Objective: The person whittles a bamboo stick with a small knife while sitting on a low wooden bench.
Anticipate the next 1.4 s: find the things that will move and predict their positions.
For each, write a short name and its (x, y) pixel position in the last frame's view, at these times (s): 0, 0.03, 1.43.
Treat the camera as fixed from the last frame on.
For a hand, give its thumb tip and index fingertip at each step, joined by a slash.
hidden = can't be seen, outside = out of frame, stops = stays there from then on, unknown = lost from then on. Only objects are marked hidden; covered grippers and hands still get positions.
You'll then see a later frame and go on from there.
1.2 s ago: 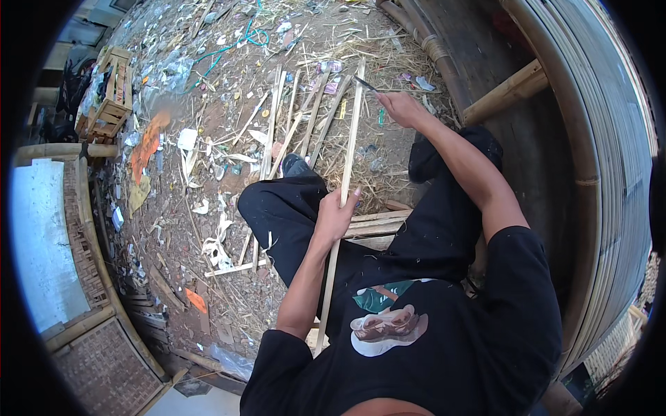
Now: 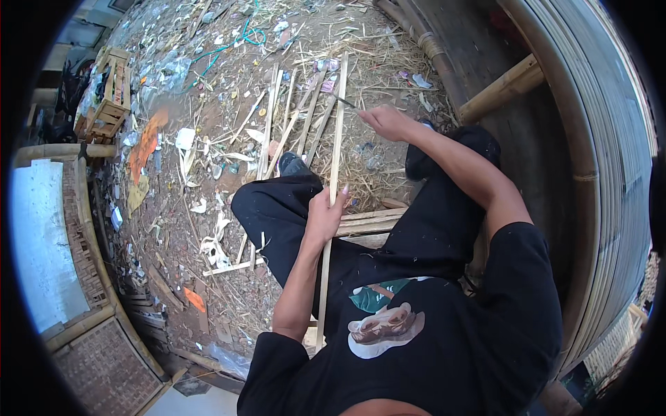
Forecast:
long pale bamboo stick: (334, 185) (337, 184) (359, 174)
small knife: (351, 105) (354, 101) (360, 151)
left hand: (349, 185)/(346, 196) (349, 184)/(346, 195) (360, 182)/(356, 188)
right hand: (365, 103)/(376, 113) (367, 102)/(378, 111) (378, 156)/(381, 150)

